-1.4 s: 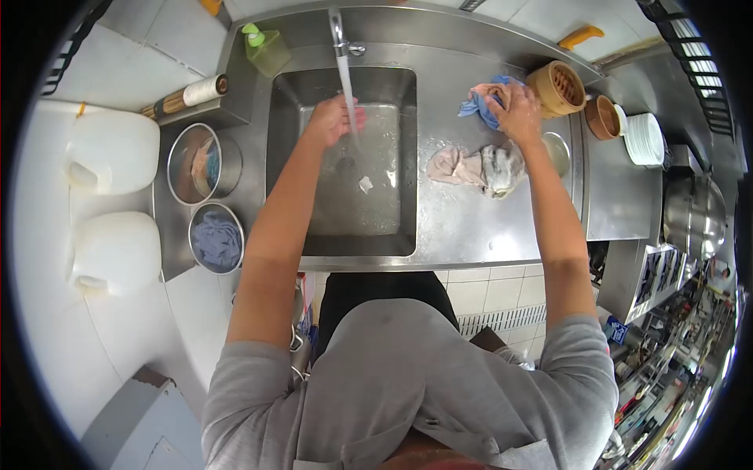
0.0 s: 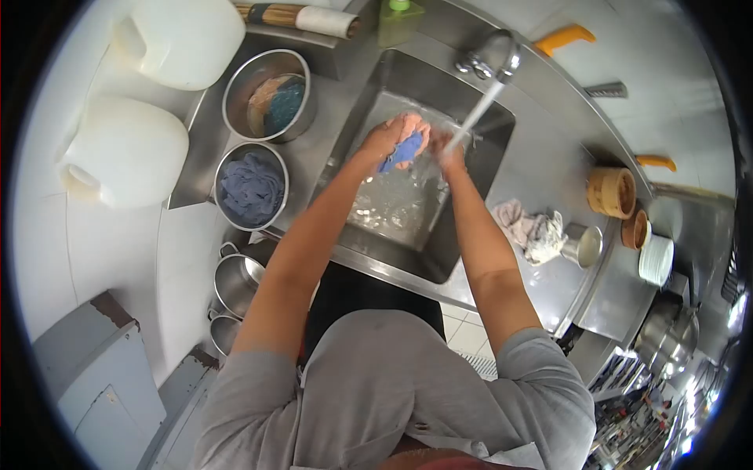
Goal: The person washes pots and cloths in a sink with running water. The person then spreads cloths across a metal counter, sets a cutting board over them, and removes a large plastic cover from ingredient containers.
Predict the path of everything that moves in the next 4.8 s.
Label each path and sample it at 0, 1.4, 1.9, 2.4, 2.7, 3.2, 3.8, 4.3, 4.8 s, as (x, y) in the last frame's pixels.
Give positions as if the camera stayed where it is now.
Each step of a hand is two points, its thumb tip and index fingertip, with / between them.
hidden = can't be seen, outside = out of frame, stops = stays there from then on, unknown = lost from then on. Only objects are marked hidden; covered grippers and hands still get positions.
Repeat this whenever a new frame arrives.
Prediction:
blue and peach cloth bundle: (407, 142) (378, 175) (377, 186) (299, 186) (298, 225) (293, 216) (446, 154) (440, 126) (431, 145)
metal sink strainer: hidden (499, 336) (481, 411) (397, 169) (338, 109) (332, 100) stops
left hand: (404, 114)/(415, 128) (386, 168)/(394, 179) (386, 180)/(407, 176) (266, 170)/(300, 176) (269, 198)/(296, 195) (262, 187)/(291, 185) (470, 132)/(466, 124) (460, 94)/(482, 111) (453, 116)/(462, 131)
right hand: (431, 136)/(430, 142) (508, 355)/(504, 348) (481, 418)/(478, 422) (412, 176)/(416, 196) (347, 109)/(357, 126) (349, 91)/(354, 109) (488, 115)/(476, 122) (478, 127)/(507, 112) (463, 121)/(465, 123)

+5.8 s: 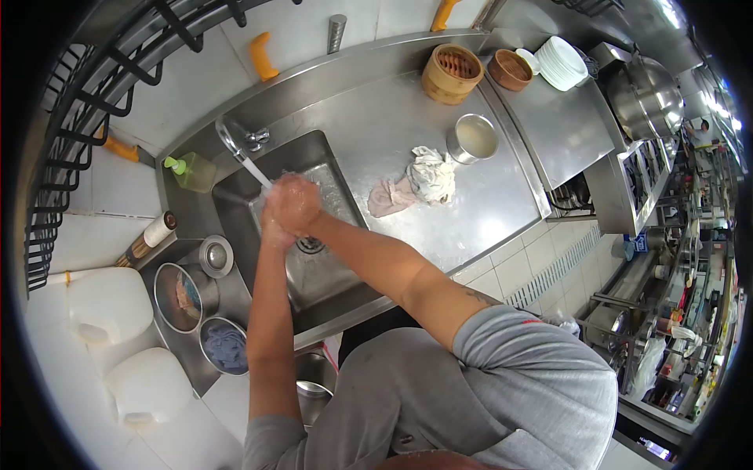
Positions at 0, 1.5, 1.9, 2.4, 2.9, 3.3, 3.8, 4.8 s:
blue and peach cloth bundle: (285, 207) (391, 96) stops
pale pink cloth: (391, 196) (391, 196) (265, 207) (290, 211) (277, 206) (277, 207) (267, 206) (275, 270)
cream terry cloth: (431, 176) (423, 176) (267, 202) (291, 210) (277, 200) (279, 206) (269, 205) (276, 270)
thin white cloth: hidden hidden (263, 204) (286, 213) (270, 204) (271, 210) (262, 208) (269, 273)
left hand: (272, 190)/(291, 183) (274, 180)/(292, 187) (244, 190)/(269, 173) (270, 190)/(284, 198) (237, 196)/(275, 180) (236, 188)/(267, 173) (235, 187)/(262, 176) (239, 255)/(260, 244)
right hand: (271, 202)/(282, 195) (396, 195)/(409, 168) (260, 212)/(256, 180) (263, 189)/(275, 180) (251, 194)/(258, 177) (250, 226)/(239, 201) (240, 213)/(247, 186) (262, 145)/(260, 159)

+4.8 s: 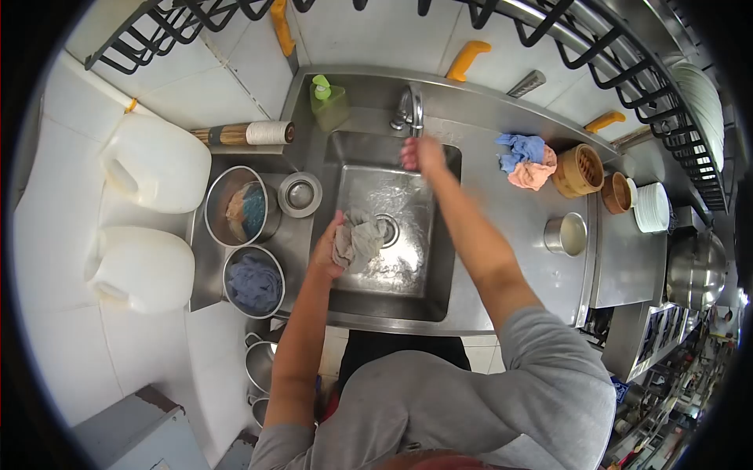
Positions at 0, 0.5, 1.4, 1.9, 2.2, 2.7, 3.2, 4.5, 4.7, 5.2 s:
pale pink cloth: (355, 244) (410, 222) (505, 287) (577, 392) (591, 416) (599, 357) (599, 296) (640, 324) (639, 320) (635, 353)
cream terry cloth: (355, 244) (392, 221) (484, 275) (574, 390) (592, 418) (610, 371) (590, 304) (613, 322) (613, 322) (607, 300)
thin white cloth: (355, 244) (420, 241) (523, 327) (599, 442) (610, 417) (624, 373) (632, 328) (665, 378) stops
left hand: (338, 211)/(362, 214) (395, 200)/(419, 205) (506, 247)/(508, 269) (589, 366)/(590, 372) (605, 394)/(603, 400) (614, 358)/(613, 365) (602, 283)/(597, 289) (647, 318)/(647, 311) (637, 293)/(639, 283) (599, 270)/(600, 262)
right hand: (416, 130)/(403, 140) (398, 199)/(406, 191) (514, 266)/(512, 266) (595, 388)/(599, 383) (592, 422)/(606, 420) (617, 371)/(618, 375) (612, 291)/(606, 285) (649, 334)/(652, 323) (657, 331)/(660, 328) (652, 343)/(654, 341)

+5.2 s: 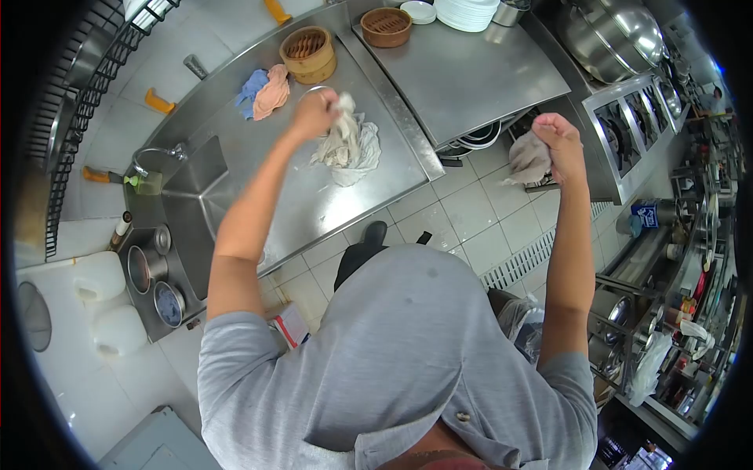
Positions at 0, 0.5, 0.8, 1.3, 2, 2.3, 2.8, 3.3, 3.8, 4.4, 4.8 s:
pale pink cloth: (529, 159) (491, 156) (437, 156) (521, 141) (567, 184) (558, 200) (586, 225) (608, 247) (662, 281) (693, 260) (700, 261)
cream terry cloth: (339, 136) (339, 41) (390, 82) (421, 62) (555, 161) (556, 173) (549, 166) (607, 220) (671, 255) (686, 241) (699, 249)
thin white cloth: (359, 156) (359, 156) (359, 156) (359, 156) (358, 145) (357, 67) (376, 80) (508, 123) hidden hidden hidden
left hand: (338, 114)/(335, 106) outside (406, 6)/(393, 5) (345, 33)/(343, 31) (350, 124)/(352, 115) (340, 34)/(354, 36) (398, 35)/(404, 16) (597, 210)/(600, 208) (662, 242)/(663, 246) (686, 254)/(686, 256) (695, 251)/(694, 252)
right hand: (536, 126)/(538, 122) (494, 113)/(501, 101) (418, 95)/(430, 92) (501, 71)/(497, 83) (593, 135)/(583, 130) (605, 153)/(595, 149) (594, 154)/(584, 151) (620, 217)/(616, 215) (666, 271)/(666, 268) (703, 253)/(702, 253) (709, 262)/(708, 261)

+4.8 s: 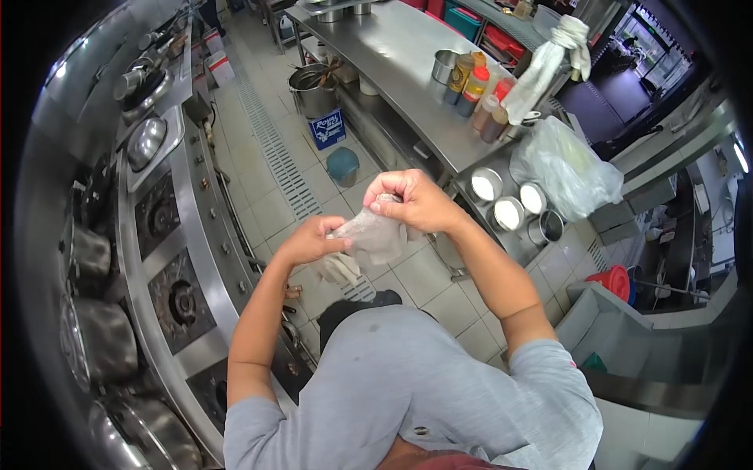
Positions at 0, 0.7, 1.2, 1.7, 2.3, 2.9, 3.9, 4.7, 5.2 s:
pale pink cloth: (374, 234) (344, 61) (350, 29) (365, 5) (361, 15) (384, 27) (390, 13) (390, 48) (383, 43)
cream terry cloth: (338, 268) (299, 84) (344, 45) (350, 9) (336, 13) (353, 20) (360, 9) (366, 38) (351, 27)
small steel bowl: (446, 67) (446, 67) (452, 54) (451, 42) stops
left hand: (349, 246)/(352, 238) (308, 75)/(309, 76) (345, 38)/(347, 38) (355, 6)/(359, 6) (345, 9)/(348, 8) (370, 11)/(379, 8) (373, 2)/(373, 1) (360, 49)/(360, 49) (357, 27)/(362, 25)
right hand: (371, 208)/(370, 207) (379, 62)/(379, 61) (429, 49)/(444, 50) (361, 19)/(367, 20) (385, 37)/(386, 34) (418, 42)/(425, 40) (429, 21)/(431, 23) (392, 69)/(395, 69) (377, 36)/(380, 37)

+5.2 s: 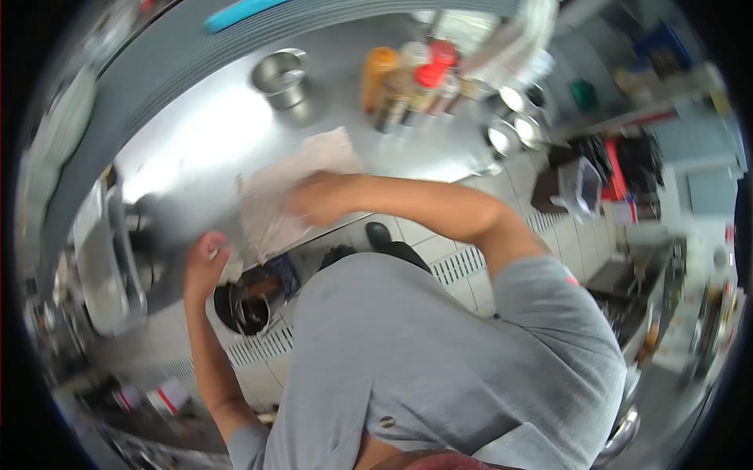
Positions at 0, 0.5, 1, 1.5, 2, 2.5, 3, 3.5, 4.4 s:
cream terry cloth: (227, 263) (223, 281) (218, 308) (202, 249) (229, 201) (237, 177) (267, 173) (294, 190) (292, 176)
left hand: (229, 250)/(221, 239) (201, 246)/(195, 232) (185, 243)/(180, 224) (192, 227)/(177, 190) (175, 226)/(174, 214) (159, 181)/(164, 169) (223, 220)/(228, 211) (254, 185)/(246, 172) (275, 180)/(252, 155)
right hand: (302, 223)/(299, 216) (147, 348)/(138, 334) (120, 313)/(115, 305) (213, 190)/(211, 187) (265, 142)/(274, 123) (301, 83)/(302, 81) (351, 156)/(338, 152) (334, 143)/(336, 139) (306, 166)/(306, 131)

